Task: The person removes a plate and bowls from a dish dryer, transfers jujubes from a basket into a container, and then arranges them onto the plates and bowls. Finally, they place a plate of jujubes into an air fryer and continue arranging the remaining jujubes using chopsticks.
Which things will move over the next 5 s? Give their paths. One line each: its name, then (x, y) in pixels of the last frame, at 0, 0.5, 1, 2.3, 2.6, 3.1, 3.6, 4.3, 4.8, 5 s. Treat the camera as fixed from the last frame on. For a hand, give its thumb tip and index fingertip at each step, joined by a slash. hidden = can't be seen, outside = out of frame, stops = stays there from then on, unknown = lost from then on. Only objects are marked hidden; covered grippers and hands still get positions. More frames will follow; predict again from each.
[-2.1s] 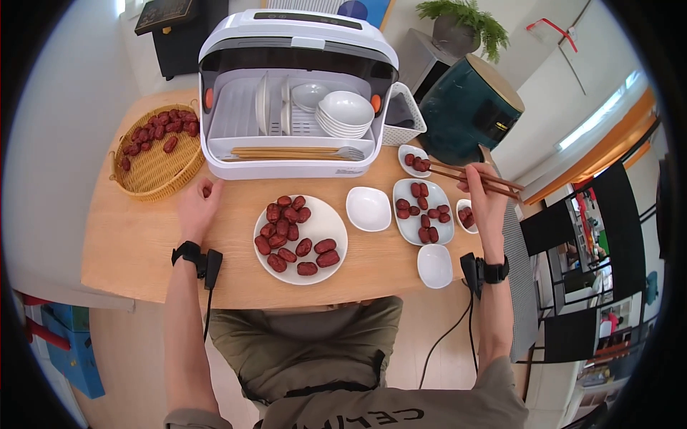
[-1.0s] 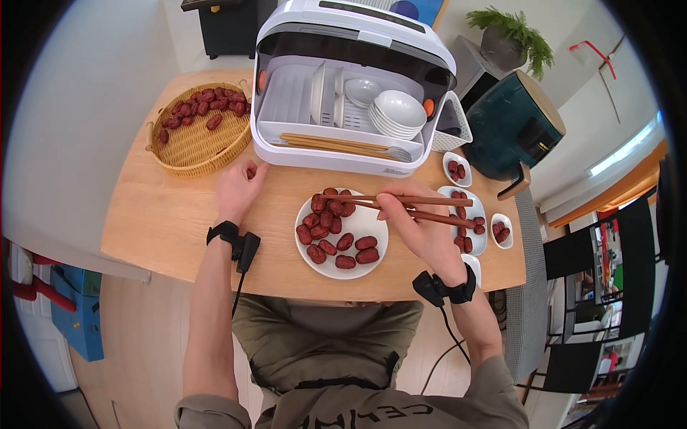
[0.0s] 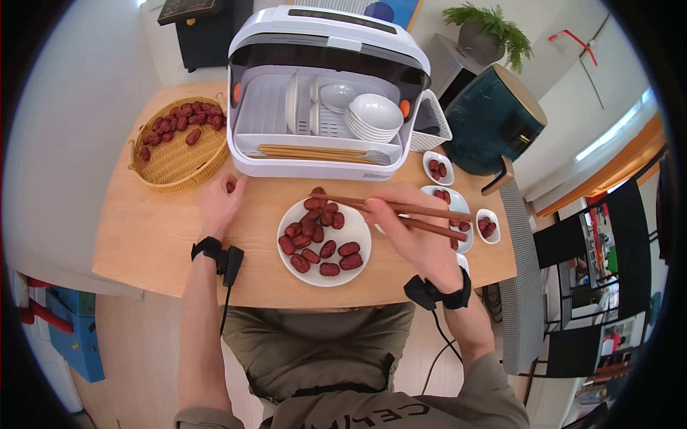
pair of brown wooden chopsticks: (392, 211) (483, 169) (489, 184) (414, 245) (418, 245) (453, 218) (412, 266) (506, 271) (505, 278) (514, 276)
red jujube: (318, 196) (443, 167) (438, 169) (438, 169) (438, 169) (438, 169) (438, 169) hidden hidden hidden
red jujube: (349, 249) (349, 249) (349, 249) (349, 249) (352, 240) (400, 216) stops
red jujube: (351, 262) (351, 262) (351, 262) (351, 262) (351, 262) (351, 262) (351, 262) (453, 253) (455, 267) (450, 268)
right hand: (373, 205)/(373, 201) (478, 162)/(477, 165) (487, 173)/(482, 173) (402, 238)/(399, 237) (405, 240)/(401, 239) (446, 212)/(443, 212) (393, 262)/(393, 257) (501, 266)/(499, 265) (493, 274)/(492, 273) (514, 269)/(509, 271)

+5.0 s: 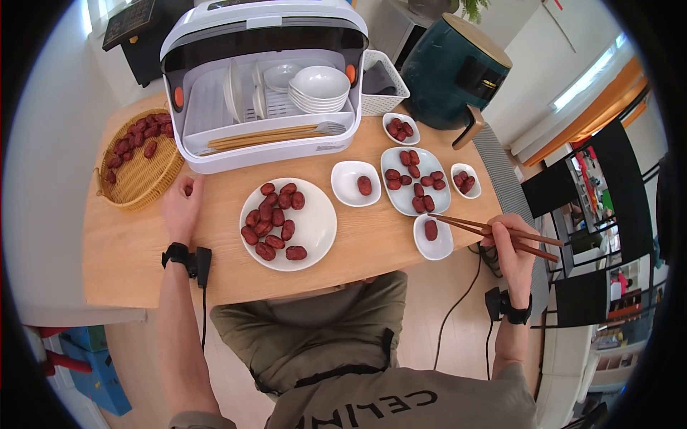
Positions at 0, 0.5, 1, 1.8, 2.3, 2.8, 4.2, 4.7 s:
pair of brown wooden chopsticks: (496, 232) (367, 260) (362, 252) (498, 229) (348, 255) (315, 273) (476, 253) (351, 238)
red jujube: (296, 253) (296, 253) (306, 246) (438, 231) stops
red jujube: (265, 251) (265, 251) (265, 251) (265, 251) (265, 251) (265, 251) (424, 242) (424, 242)
right hand: (494, 223)/(490, 226) (348, 268)/(347, 257) (348, 256)/(349, 251) (496, 220)/(492, 221) (331, 258)/(331, 251) (297, 276)/(294, 268) (477, 247)/(472, 249) (332, 240)/(330, 232)

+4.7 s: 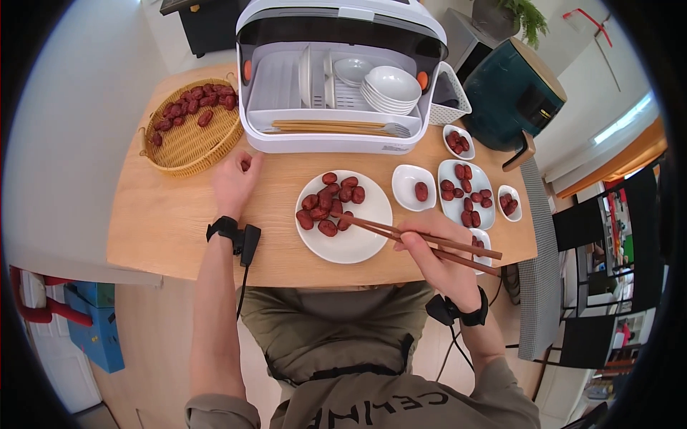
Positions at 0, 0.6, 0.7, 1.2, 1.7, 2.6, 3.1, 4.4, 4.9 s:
pair of brown wooden chopsticks: (422, 240) (408, 220) (437, 231) (538, 280) (519, 273) (436, 226) (376, 234) (431, 198) (398, 218)
red jujube: (325, 201) (337, 197) (360, 199) (483, 254) (477, 261) stops
right hand: (404, 239)/(403, 231) (393, 219)/(394, 215) (424, 229)/(425, 224) (534, 272)/(532, 272) (516, 267)/(516, 265) (425, 221)/(421, 218) (359, 232)/(358, 227) (416, 190)/(413, 191) (374, 215)/(376, 211)

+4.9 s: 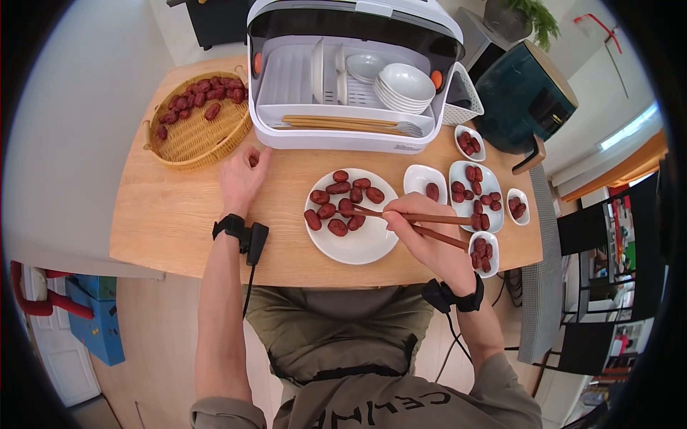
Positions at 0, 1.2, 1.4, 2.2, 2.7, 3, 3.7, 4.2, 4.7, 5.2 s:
pair of brown wooden chopsticks: (412, 221) (484, 210) (448, 211) (417, 181) (403, 192) (457, 201) (489, 196) (469, 202) (449, 215) (449, 213)
red jujube: (338, 188) (338, 188) (338, 188) (338, 188) (343, 194) (373, 180) (418, 179) stops
right hand: (388, 217)/(390, 213) (486, 199)/(479, 199) (437, 201)/(433, 201) (405, 171)/(401, 171) (388, 185)/(386, 186) (448, 189)/(441, 187) (484, 186)/(480, 185) (462, 198)/(463, 192) (433, 210)/(434, 205) (437, 208)/(437, 202)

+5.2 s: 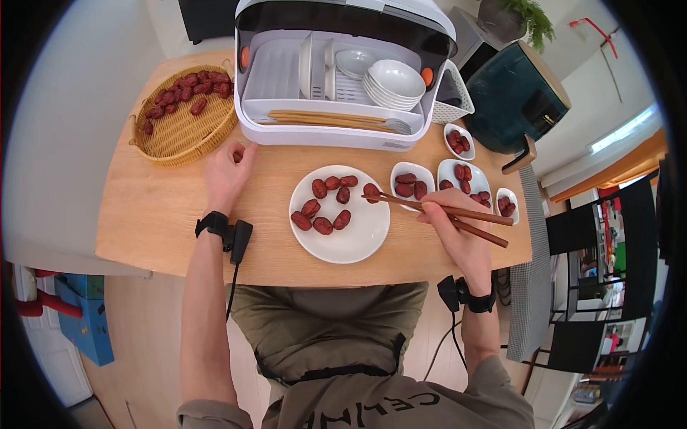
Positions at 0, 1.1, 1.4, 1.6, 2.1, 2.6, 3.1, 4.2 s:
pair of brown wooden chopsticks: (438, 212) (484, 216) (481, 219) (471, 216) (486, 227) (483, 246) (434, 237) (523, 165)
red jujube: (371, 193) (410, 199) stops
red jujube: (341, 220) (341, 220) (341, 220) (341, 220) (341, 220) (341, 220) (341, 220) (473, 147)
right hand: (425, 206)/(426, 201) (479, 205)/(474, 203) (478, 210)/(473, 206) (462, 208)/(459, 203) (481, 219)/(476, 215) (486, 242)/(481, 239) (418, 232)/(416, 228) (521, 155)/(517, 156)

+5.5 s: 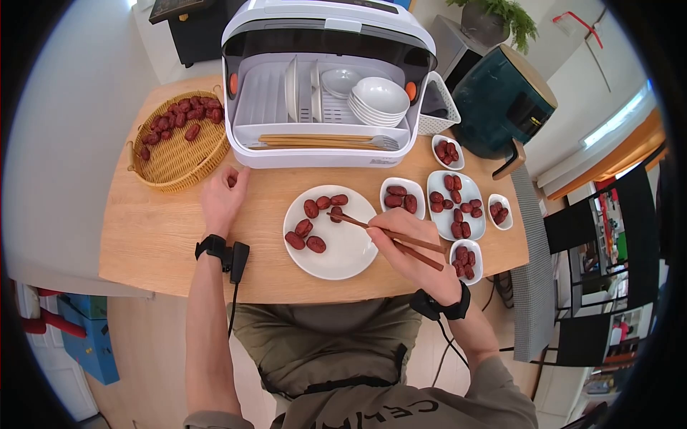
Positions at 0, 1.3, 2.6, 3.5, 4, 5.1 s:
pair of brown wooden chopsticks: (386, 234) (390, 255) (533, 280) (373, 263) (406, 211) (398, 233)
red jujube: (336, 214) (407, 199) stops
right hand: (375, 233)/(376, 229) (374, 254)/(375, 250) (533, 273)/(529, 275) (352, 264)/(354, 258) (392, 203)/(392, 199) (380, 229)/(383, 223)

